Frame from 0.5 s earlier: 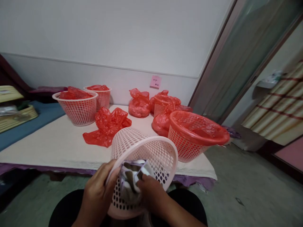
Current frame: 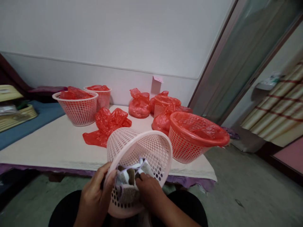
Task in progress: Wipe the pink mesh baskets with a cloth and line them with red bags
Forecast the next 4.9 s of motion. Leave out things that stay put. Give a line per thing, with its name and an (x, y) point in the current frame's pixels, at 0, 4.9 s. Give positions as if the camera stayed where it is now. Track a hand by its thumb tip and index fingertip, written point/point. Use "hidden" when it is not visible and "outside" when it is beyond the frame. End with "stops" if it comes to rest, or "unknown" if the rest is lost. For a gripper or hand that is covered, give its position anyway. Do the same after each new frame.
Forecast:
brown, grey and white striped cloth: (131, 180) (142, 154)
right hand: (140, 196)/(136, 188) (139, 163)/(137, 155)

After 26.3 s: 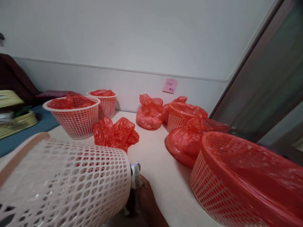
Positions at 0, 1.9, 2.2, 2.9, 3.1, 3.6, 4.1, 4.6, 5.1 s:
empty pink mesh basket: hidden hidden hidden (108, 135) (119, 128) (138, 136) (153, 142) stops
brown, grey and white striped cloth: (135, 180) (132, 187) (109, 194) (120, 199) (120, 199) (118, 207) (119, 202) stops
right hand: (129, 180)/(126, 178) (139, 175)/(138, 172) (122, 182)/(119, 175) (147, 186)/(145, 177) (142, 181)/(144, 169) (139, 183)/(138, 182) (144, 183)/(144, 185) stops

